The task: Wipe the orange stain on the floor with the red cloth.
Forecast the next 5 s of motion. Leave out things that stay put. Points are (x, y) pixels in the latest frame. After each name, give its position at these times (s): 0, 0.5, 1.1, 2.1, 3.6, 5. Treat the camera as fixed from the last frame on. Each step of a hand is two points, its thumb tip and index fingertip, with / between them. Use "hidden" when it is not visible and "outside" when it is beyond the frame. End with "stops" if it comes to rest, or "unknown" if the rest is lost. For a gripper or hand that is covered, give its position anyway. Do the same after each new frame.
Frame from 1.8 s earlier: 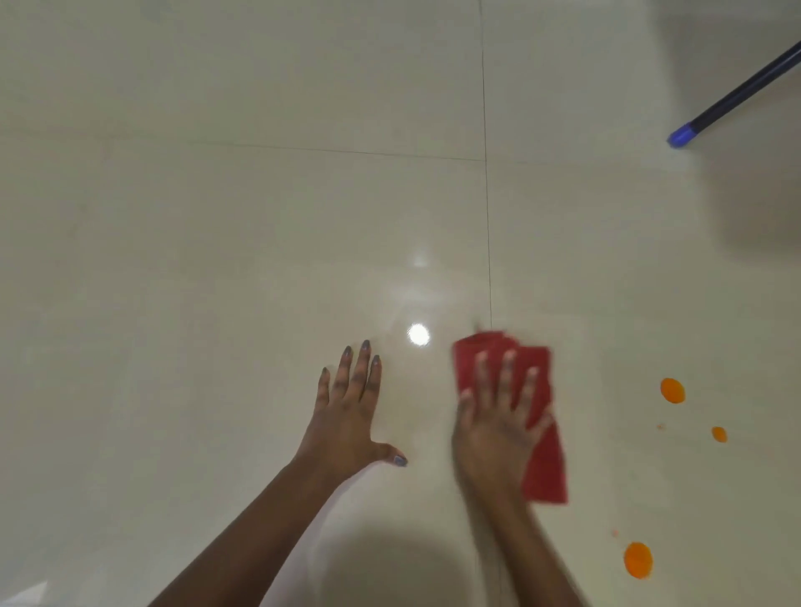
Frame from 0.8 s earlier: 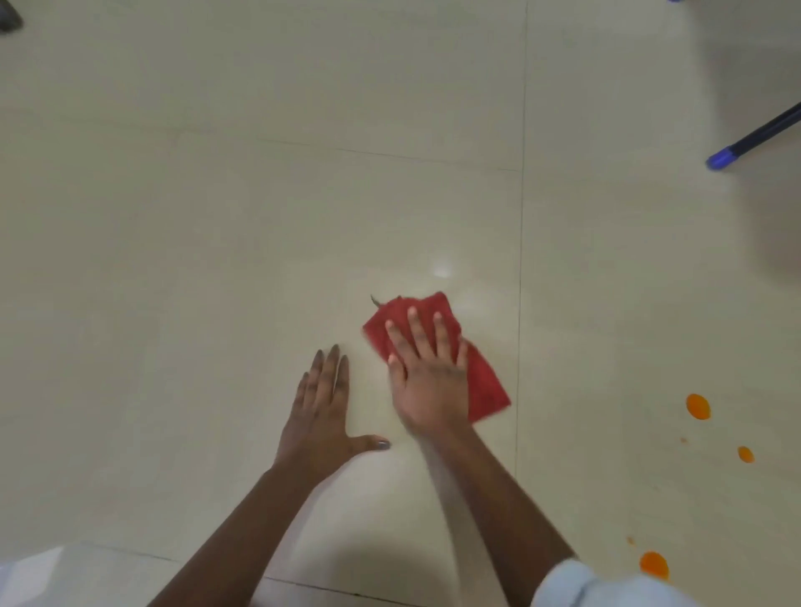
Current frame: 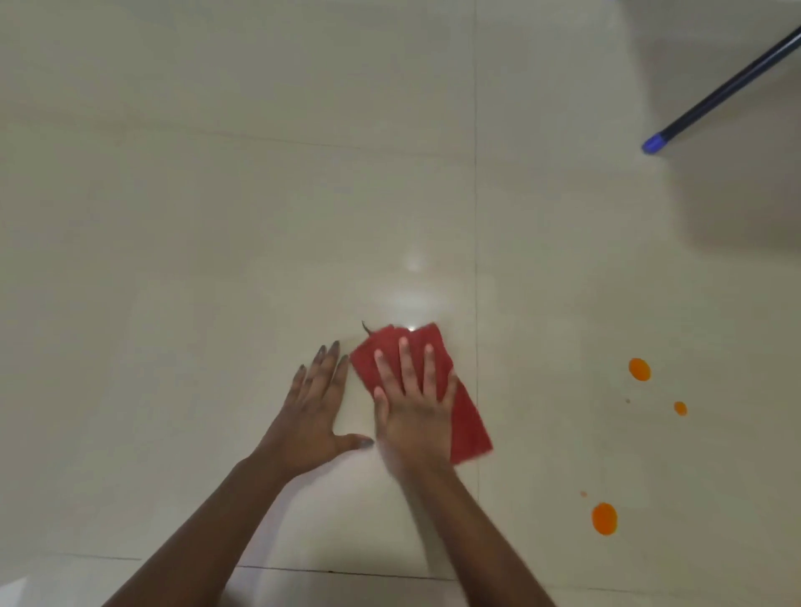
red cloth: (421, 388) (518, 402) (614, 456) (694, 406) (673, 538) (655, 523)
left hand: (379, 441)/(346, 352) (441, 469)/(410, 359) (543, 480)/(555, 371) (548, 465)/(553, 365) (507, 555)/(506, 423) (600, 596)/(595, 450)
right hand: (375, 391)/(378, 352) (479, 385)/(494, 349) (581, 423)/(602, 392) (661, 371)/(684, 345) (636, 499)/(656, 468) (624, 487)/(643, 453)

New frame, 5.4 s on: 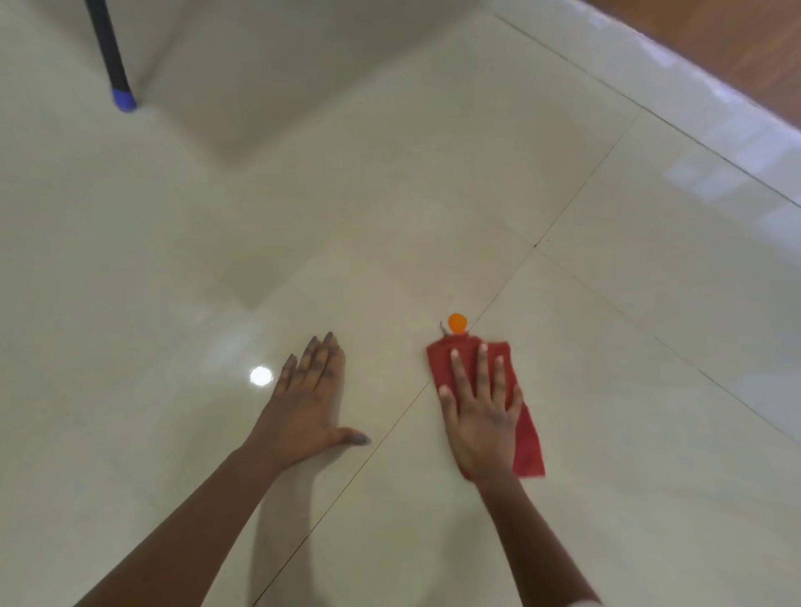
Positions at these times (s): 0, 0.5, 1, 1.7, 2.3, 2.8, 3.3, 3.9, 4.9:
red cloth: (486, 403) (503, 392) (501, 378) (360, 333) (358, 401) (442, 399) (330, 368) (352, 379) (322, 410)
left hand: (373, 438)/(336, 341) (393, 423)/(351, 333) (392, 420)/(342, 328) (333, 406)/(282, 321) (294, 419)/(249, 333) (301, 424)/(260, 336) (296, 407)/(241, 344) (194, 445)/(141, 387) (178, 499)/(136, 427)
right hand: (449, 389)/(461, 353) (465, 394)/(465, 360) (468, 368)/(470, 337) (325, 327)/(321, 297) (317, 419)/(309, 385) (414, 371)/(424, 342) (287, 358)/(283, 322) (316, 374)/(302, 342) (282, 408)/(265, 376)

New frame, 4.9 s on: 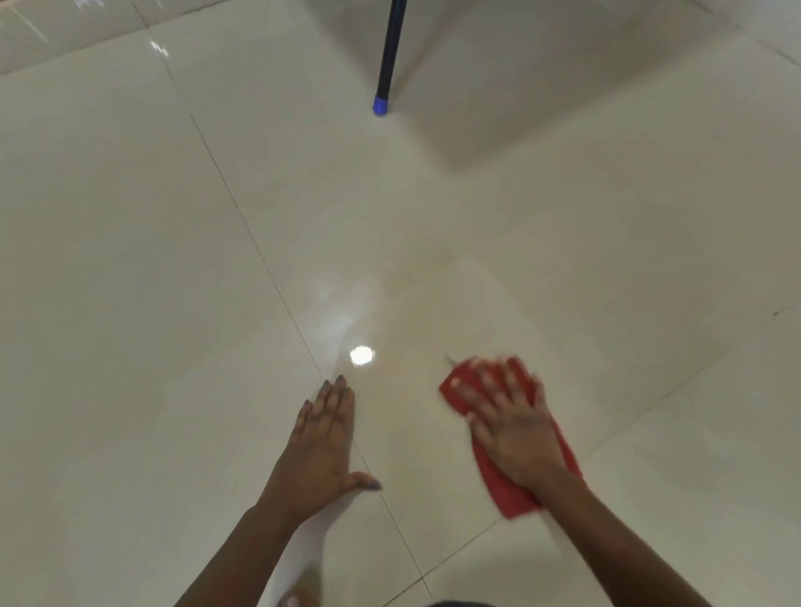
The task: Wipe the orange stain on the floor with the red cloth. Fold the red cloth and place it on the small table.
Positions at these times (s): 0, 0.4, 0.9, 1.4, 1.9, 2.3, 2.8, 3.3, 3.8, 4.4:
red cloth: (511, 432) (587, 474) (638, 437) (645, 446) (517, 426) (408, 427) (364, 426) (389, 368) outside hidden
left hand: (389, 472)/(347, 392) (439, 495)/(402, 402) (475, 485)/(438, 397) (496, 500)/(476, 394) (425, 451)/(373, 376) (338, 457)/(285, 386) (313, 447)/(267, 402) (325, 303)/(361, 336) outside unknown
right hand: (471, 417)/(458, 380) (547, 448)/(532, 408) (609, 403)/(608, 366) (613, 407)/(621, 371) (478, 405)/(465, 368) (369, 423)/(351, 390) (325, 434)/(301, 406) (372, 332)/(357, 291) outside unknown

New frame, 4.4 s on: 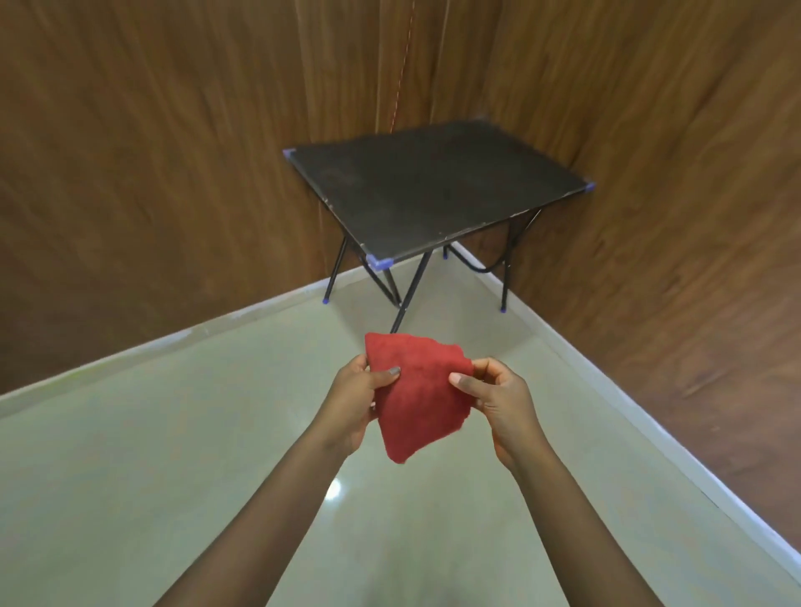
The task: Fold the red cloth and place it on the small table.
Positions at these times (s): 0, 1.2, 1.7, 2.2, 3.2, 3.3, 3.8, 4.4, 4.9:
red cloth: (419, 390) (593, 220) (519, 184) (440, 169) (394, 180) (398, 165) (369, 191) (420, 206) (416, 212)
left hand: (399, 370)/(401, 354) (585, 135)/(572, 148) (519, 43)/(527, 41) (422, 35)/(419, 36) (375, 54)/(369, 58) (409, 72)/(408, 73) (377, 26)/(378, 29) (336, 145)/(342, 144) (420, 174)/(423, 160)
right hand: (447, 376)/(454, 371) (596, 178)/(594, 160) (549, 197)/(531, 194) (512, 232)/(515, 231) (436, 270)/(422, 251) (416, 269)/(399, 235) (416, 258)/(419, 256) (473, 177)/(478, 167) (421, 164)/(422, 150)

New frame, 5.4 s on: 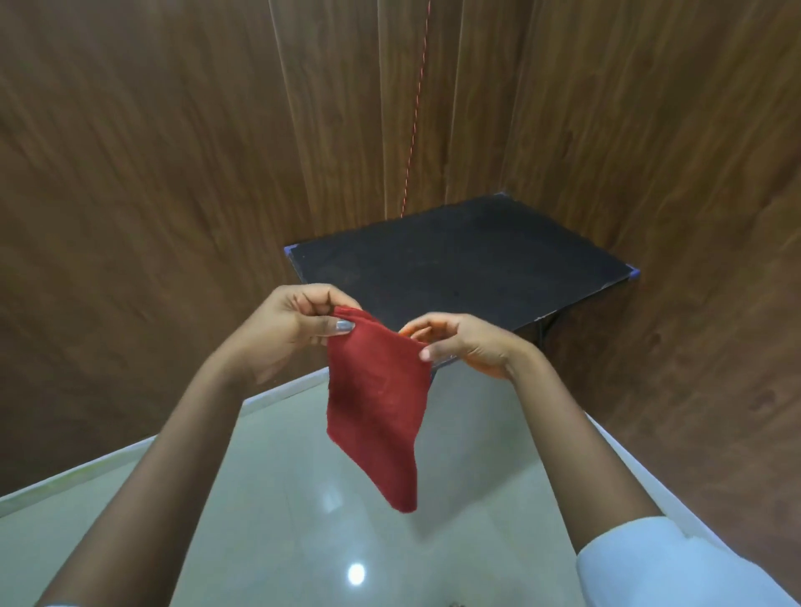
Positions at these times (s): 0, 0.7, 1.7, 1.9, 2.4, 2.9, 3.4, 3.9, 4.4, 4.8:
red cloth: (378, 394) (390, 308) (356, 275) (350, 288) (340, 270) (369, 312) (368, 309) (373, 289) (381, 289) (381, 274)
left hand: (362, 333)/(365, 319) (350, 271)/(350, 263) (307, 212)/(312, 209) (310, 224)/(311, 222) (296, 216)/(297, 214) (312, 274)/(334, 291) (331, 305)/(325, 278) (340, 278)/(336, 259) (337, 274)/(335, 269) (333, 243)/(345, 248)
right hand: (416, 360)/(398, 334) (435, 266)/(440, 263) (407, 270)/(381, 299) (398, 288)/(383, 301) (387, 255)/(386, 257) (397, 267)/(396, 269) (413, 295)/(404, 280) (415, 279)/(410, 260) (430, 274)/(425, 272) (425, 235)/(399, 255)

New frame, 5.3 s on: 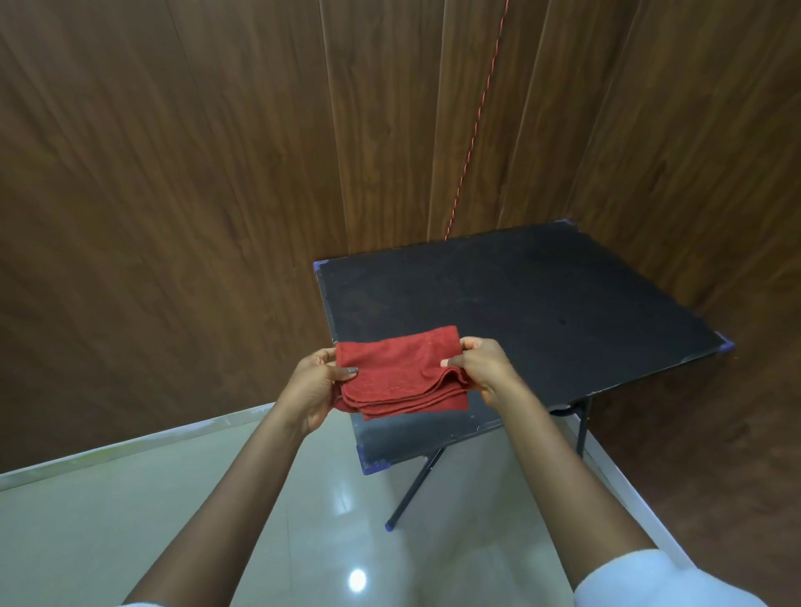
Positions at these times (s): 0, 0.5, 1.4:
red cloth: (399, 372) (392, 363) (393, 399)
left hand: (356, 379)/(359, 356) (383, 332)/(387, 336) (379, 394)/(368, 372)
right hand: (441, 369)/(440, 357) (400, 366)/(383, 359) (404, 408)/(409, 382)

